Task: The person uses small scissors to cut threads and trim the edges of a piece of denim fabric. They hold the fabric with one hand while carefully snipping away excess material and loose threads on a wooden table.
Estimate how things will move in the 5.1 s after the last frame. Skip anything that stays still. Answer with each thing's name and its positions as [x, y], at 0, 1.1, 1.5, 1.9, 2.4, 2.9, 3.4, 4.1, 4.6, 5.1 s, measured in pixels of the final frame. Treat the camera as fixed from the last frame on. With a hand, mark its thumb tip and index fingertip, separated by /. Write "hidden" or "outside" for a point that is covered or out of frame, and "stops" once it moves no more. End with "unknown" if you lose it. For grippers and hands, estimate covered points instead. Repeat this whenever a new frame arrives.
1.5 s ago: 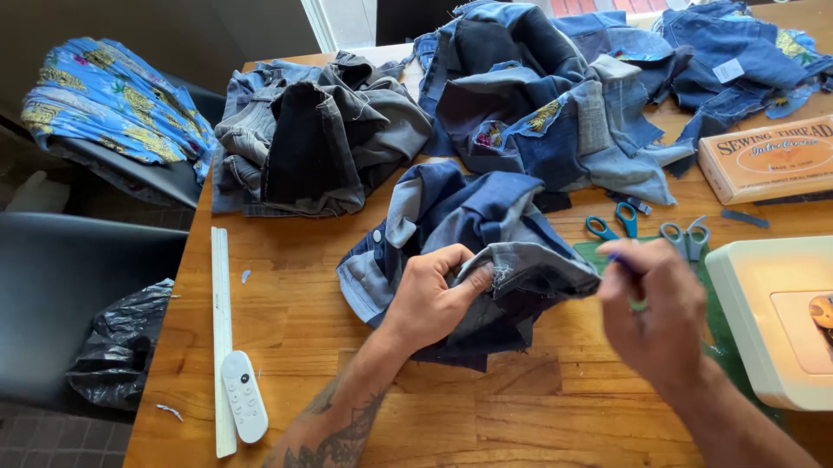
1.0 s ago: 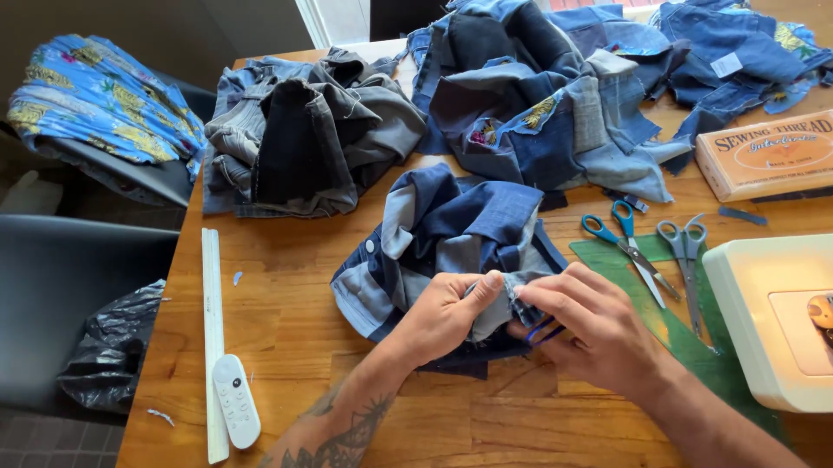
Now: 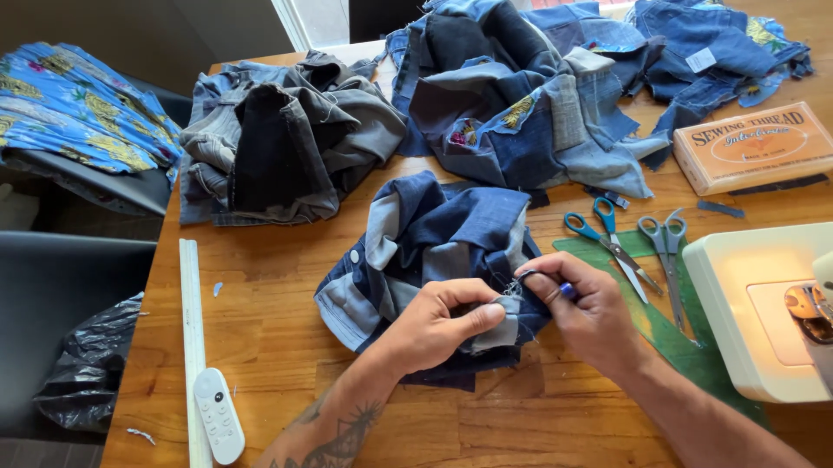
small blue-handled thread snips: [565, 292] [620, 270] [598, 283] [624, 271] [604, 322] [591, 305] [557, 329] [543, 328] [551, 326] [550, 326]
left hand: [502, 312]/[506, 318] [475, 289]/[480, 295] [480, 303]/[478, 311] [489, 319]/[483, 316] [494, 326]/[482, 308] [497, 328]/[497, 301] [486, 308]/[492, 307] [486, 300]/[498, 306] stops
right hand: [532, 278]/[522, 277] [589, 243]/[586, 244] [571, 257]/[572, 252] [604, 252]/[582, 236] [571, 321]/[571, 305] [567, 319]/[565, 268] [534, 346]/[538, 304] [524, 335]/[530, 313] stops

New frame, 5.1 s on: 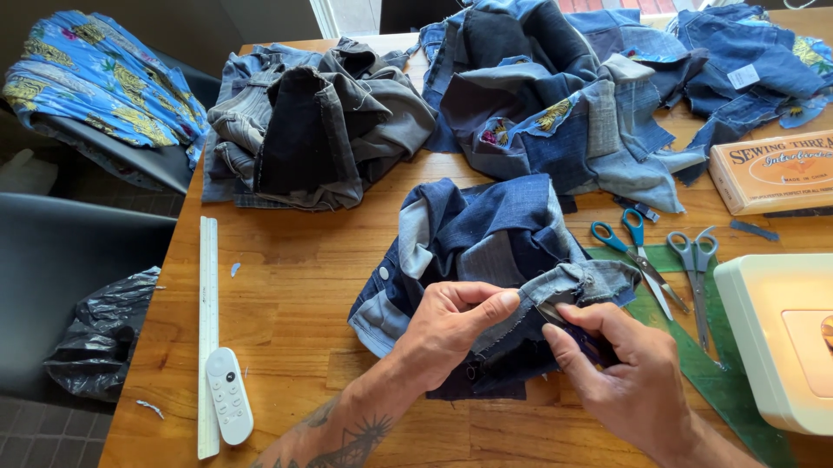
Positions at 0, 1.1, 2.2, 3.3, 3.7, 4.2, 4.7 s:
left hand: [517, 299]/[525, 305] [519, 299]/[528, 297] [519, 300]/[522, 299] [524, 308]/[526, 303] [523, 308]/[526, 304] [543, 337]/[527, 301] [516, 306]/[517, 307]

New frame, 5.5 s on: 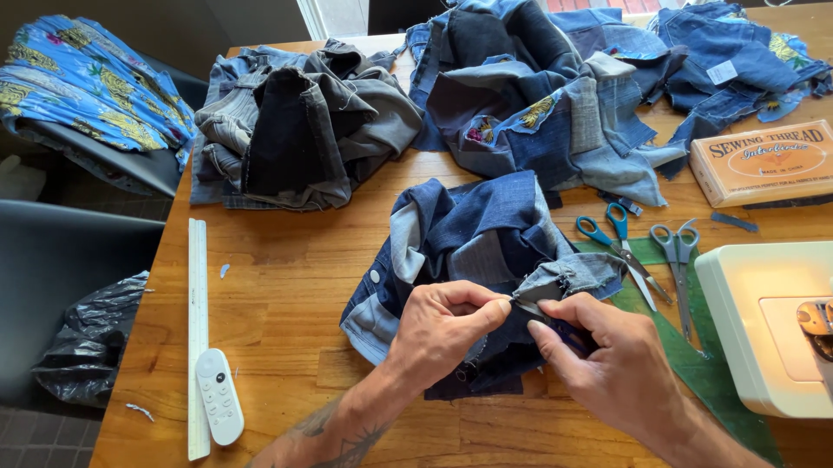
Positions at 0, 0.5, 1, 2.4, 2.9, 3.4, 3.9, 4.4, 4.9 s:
small blue-handled thread snips: [554, 325] [555, 329] [551, 329] [556, 306] [561, 298] [548, 314] [547, 314] [567, 307] [577, 327]
left hand: [508, 306]/[508, 308] [512, 310]/[512, 315] [510, 307]/[512, 311] [512, 309]/[512, 309] [514, 312]/[510, 318] [498, 304]/[493, 306] [508, 332]/[499, 334] [513, 313]/[508, 326] [519, 318]/[516, 334]
right hand: [534, 332]/[542, 315] [533, 333]/[538, 315] [533, 334]/[538, 314] [533, 313]/[530, 276] [535, 304]/[544, 304] [524, 325]/[535, 321] [519, 330]/[528, 334] [535, 326]/[546, 331] [556, 345]/[555, 333]

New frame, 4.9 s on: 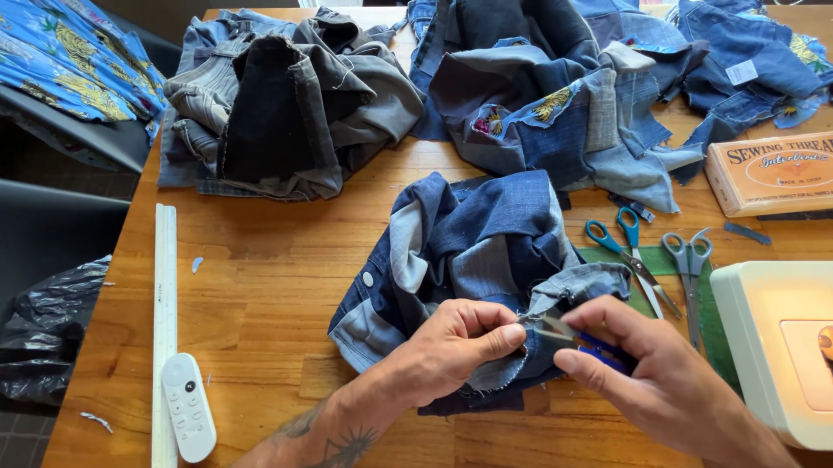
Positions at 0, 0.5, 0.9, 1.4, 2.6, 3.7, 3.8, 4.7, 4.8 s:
small blue-handled thread snips: [586, 343] [589, 355] [568, 361] [558, 361] [557, 367] [552, 362] [554, 361] [546, 359] [547, 361]
left hand: [525, 332]/[521, 350] [534, 340]/[526, 360] [540, 350]/[530, 368] [539, 351]/[532, 369] [543, 360]/[528, 369] [535, 351]/[522, 368] [531, 348]/[521, 365] [528, 341]/[512, 359] [525, 340]/[509, 357]
right hand: [562, 362]/[561, 347] [584, 382]/[577, 335] [580, 390]/[571, 351] [569, 391]/[569, 356] [561, 395]/[584, 390] [564, 392]/[567, 365] [565, 393]/[568, 365] [556, 386]/[559, 363] [559, 389]/[561, 364]

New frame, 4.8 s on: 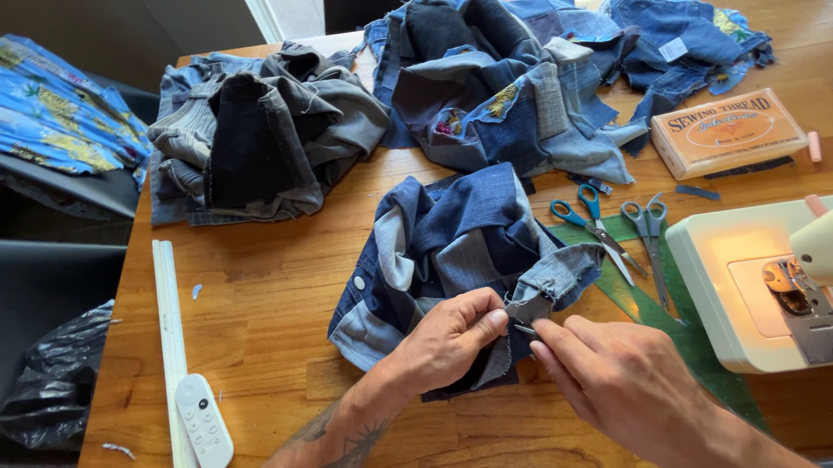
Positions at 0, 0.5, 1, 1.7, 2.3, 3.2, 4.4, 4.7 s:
small blue-handled thread snips: [526, 330] [522, 331] [566, 315] [594, 294] [606, 310] [594, 394] [547, 362] [550, 358]
left hand: [506, 316]/[494, 334] [505, 314]/[493, 334] [509, 317]/[498, 334] [501, 324]/[498, 320] [504, 320]/[495, 317] [521, 340]/[526, 344] stops
right hand: [539, 354]/[539, 332] [534, 354]/[536, 334] [536, 349]/[550, 283] [564, 298]/[576, 318] [574, 322]/[570, 326] [571, 368]/[574, 342] [561, 377]/[552, 415] [560, 371]/[552, 411]

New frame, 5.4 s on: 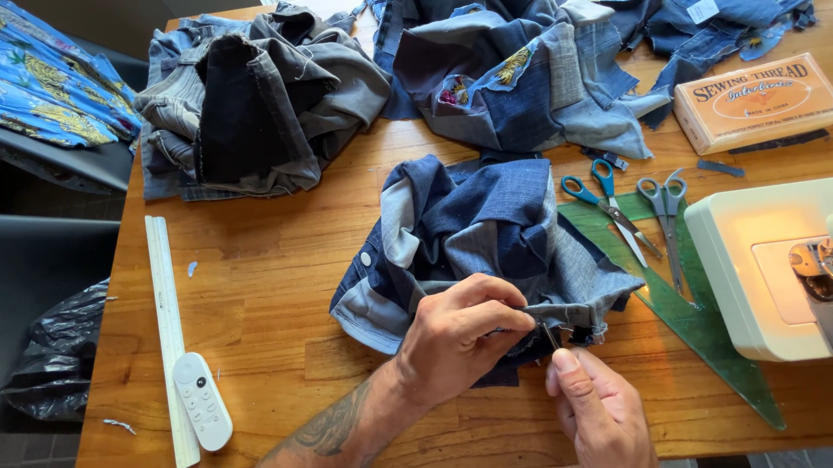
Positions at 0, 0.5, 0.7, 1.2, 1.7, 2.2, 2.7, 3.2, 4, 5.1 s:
blue patchwork denim garment with white button: [471, 257] [470, 259] [469, 257] [468, 258] [470, 258] [469, 259] [469, 260] [469, 263] [482, 277] [482, 281]
small blue-handled thread snips: [553, 341] [550, 337] [550, 335] [548, 331] [546, 332] [545, 332] [543, 333] [544, 331] [623, 358] [589, 397]
left hand: [528, 321]/[528, 326] [529, 322]/[528, 326] [529, 322]/[528, 324] [528, 320]/[528, 324] [527, 320]/[527, 324] [529, 322]/[527, 325] [527, 320]/[524, 325] [530, 328]/[529, 330] [556, 370]/[562, 372] [551, 359]/[547, 359]
right hand: [564, 355]/[559, 399] [560, 352]/[558, 395] [560, 350]/[556, 393] [558, 344]/[555, 388] [556, 346]/[551, 390] [553, 344]/[553, 389] [556, 346]/[549, 390] [557, 345]/[552, 390] [577, 354]/[578, 366] [560, 406]/[577, 400]

